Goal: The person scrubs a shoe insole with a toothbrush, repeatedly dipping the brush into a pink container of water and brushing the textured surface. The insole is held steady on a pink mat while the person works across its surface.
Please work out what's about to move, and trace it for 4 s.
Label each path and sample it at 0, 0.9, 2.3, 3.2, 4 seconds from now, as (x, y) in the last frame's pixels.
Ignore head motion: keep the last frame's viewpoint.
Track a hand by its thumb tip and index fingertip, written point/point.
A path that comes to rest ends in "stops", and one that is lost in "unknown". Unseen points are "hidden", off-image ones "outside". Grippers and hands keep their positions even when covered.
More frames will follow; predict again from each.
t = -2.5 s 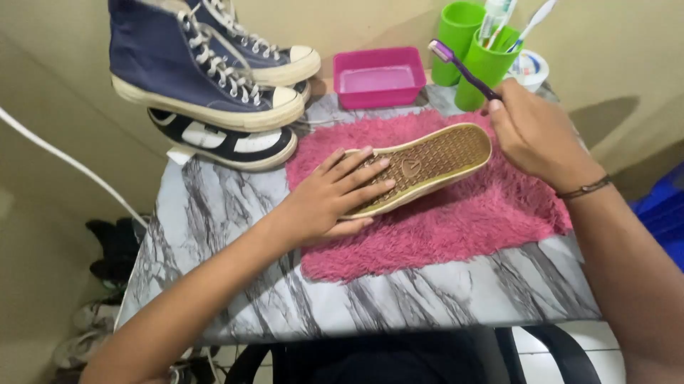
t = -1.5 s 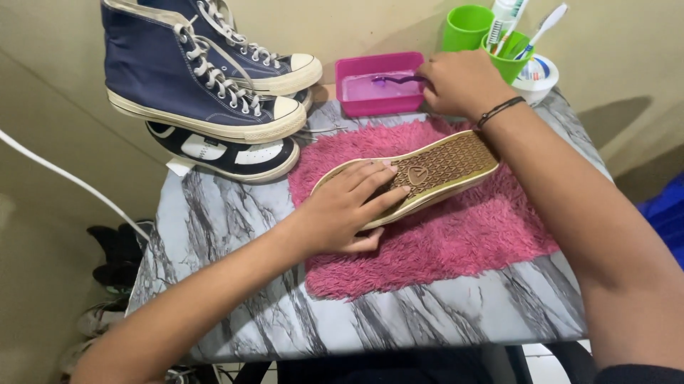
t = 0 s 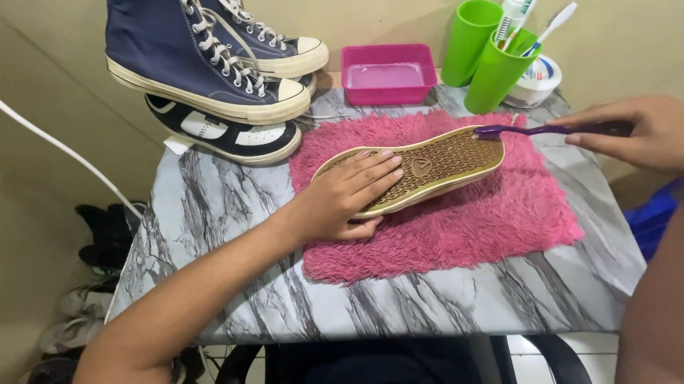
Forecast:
purple toothbrush: (554, 130) (476, 153) (569, 127) (476, 171) (476, 159)
left hand: (383, 222)/(404, 175) (378, 226)/(392, 177) (382, 219)/(400, 172) (379, 226)/(392, 178) (379, 223)/(384, 176)
right hand: (570, 145)/(552, 125) (495, 158)/(483, 158) (578, 131)/(568, 124) (495, 170)/(481, 170) (497, 160)/(485, 155)

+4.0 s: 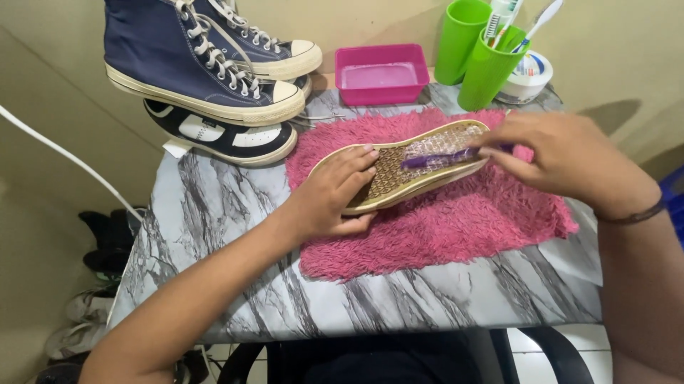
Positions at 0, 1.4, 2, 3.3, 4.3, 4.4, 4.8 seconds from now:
purple toothbrush: (467, 155) (468, 141) (461, 140) (466, 155) (455, 140) (440, 156) (432, 143)
left hand: (374, 220)/(377, 173) (375, 218)/(377, 175) (374, 219)/(377, 172) (374, 219)/(376, 175) (369, 213)/(366, 174) (368, 217)/(367, 175) (370, 219)/(364, 179)
right hand: (487, 155)/(476, 150) (481, 146)/(482, 135) (474, 148)/(471, 143) (485, 158)/(471, 147) (473, 150)/(454, 133) (459, 167)/(437, 150) (449, 159)/(432, 139)

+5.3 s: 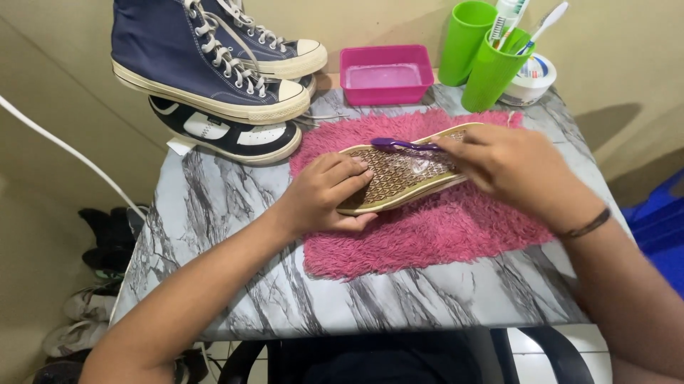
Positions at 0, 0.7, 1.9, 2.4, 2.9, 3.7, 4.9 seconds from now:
purple toothbrush: (436, 147) (438, 152) (458, 94) (411, 64) (411, 79) (419, 85) (447, 143)
right hand: (455, 166)/(438, 145) (450, 161)/(439, 151) (477, 111)/(487, 72) (407, 79)/(416, 70) (408, 91)/(415, 88) (431, 88)/(425, 101) (477, 156)/(452, 139)

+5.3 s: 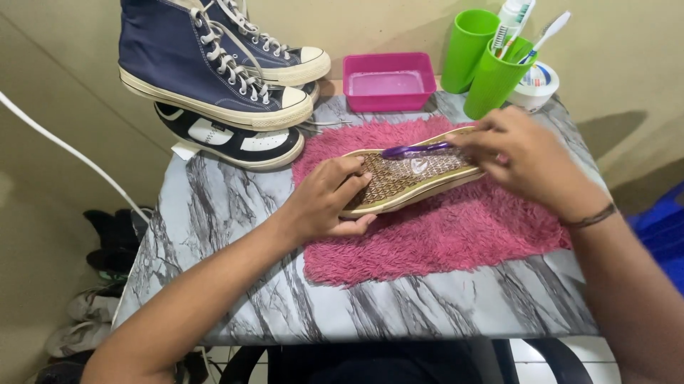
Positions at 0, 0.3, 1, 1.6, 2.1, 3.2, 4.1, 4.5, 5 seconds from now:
purple toothbrush: (445, 145) (467, 143) (440, 144) (444, 147) (461, 163) (442, 153) (468, 152) (449, 181) (449, 177)
left hand: (372, 218)/(366, 181) (371, 220)/(367, 181) (372, 222)/(368, 182) (373, 219)/(369, 182) (374, 222)/(367, 182) (372, 228)/(362, 155) (373, 230)/(366, 158) (372, 228)/(387, 177) (374, 226)/(392, 182)
right hand: (470, 159)/(452, 142) (496, 149)/(481, 144) (456, 158)/(456, 149) (461, 156)/(450, 143) (477, 167)/(472, 165) (450, 165)/(455, 157) (483, 160)/(478, 149) (466, 182)/(454, 180) (468, 180)/(457, 172)

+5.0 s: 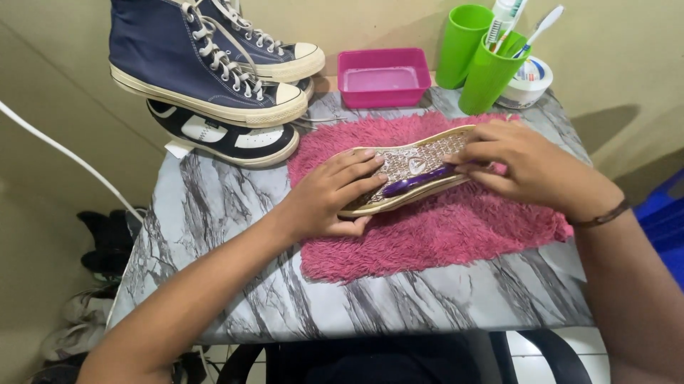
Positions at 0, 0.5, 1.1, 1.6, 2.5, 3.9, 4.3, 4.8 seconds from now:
purple toothbrush: (445, 172) (436, 180) (503, 140) (538, 121) (533, 124) (500, 122) (534, 125) (485, 150)
left hand: (370, 222)/(387, 178) (370, 228)/(388, 180) (368, 220)/(386, 177) (369, 218)/(386, 175) (368, 219)/(386, 179) (368, 219)/(377, 162) (369, 217)/(387, 170) (366, 219)/(386, 170)
right hand: (463, 175)/(452, 168) (454, 185)/(448, 176) (509, 130)/(516, 129) (541, 106)/(560, 124) (535, 112)/(544, 128) (476, 182)/(470, 141) (538, 136)/(514, 114) (507, 155)/(477, 141)

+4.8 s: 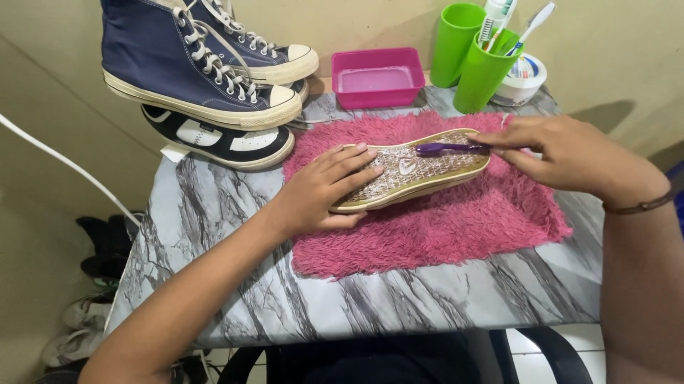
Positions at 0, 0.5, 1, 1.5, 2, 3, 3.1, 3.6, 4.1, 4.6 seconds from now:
purple toothbrush: (481, 148) (493, 160) (499, 168) (526, 144) (539, 142) (430, 164) (431, 152) (414, 155) (418, 175) (412, 171)
left hand: (362, 219)/(382, 170) (365, 220)/(387, 184) (365, 219)/(387, 182) (365, 218)/(386, 183) (365, 218)/(387, 182) (367, 220)/(363, 155) (365, 221)/(361, 153) (364, 222)/(350, 143) stops
right hand: (502, 153)/(473, 140) (507, 168)/(483, 151) (514, 176)/(501, 162) (533, 149)/(524, 147) (547, 148)/(535, 149) (430, 173)/(435, 164) (437, 155)/(442, 154) (428, 164)/(420, 157) (434, 188)/(426, 174) (421, 184)/(416, 170)

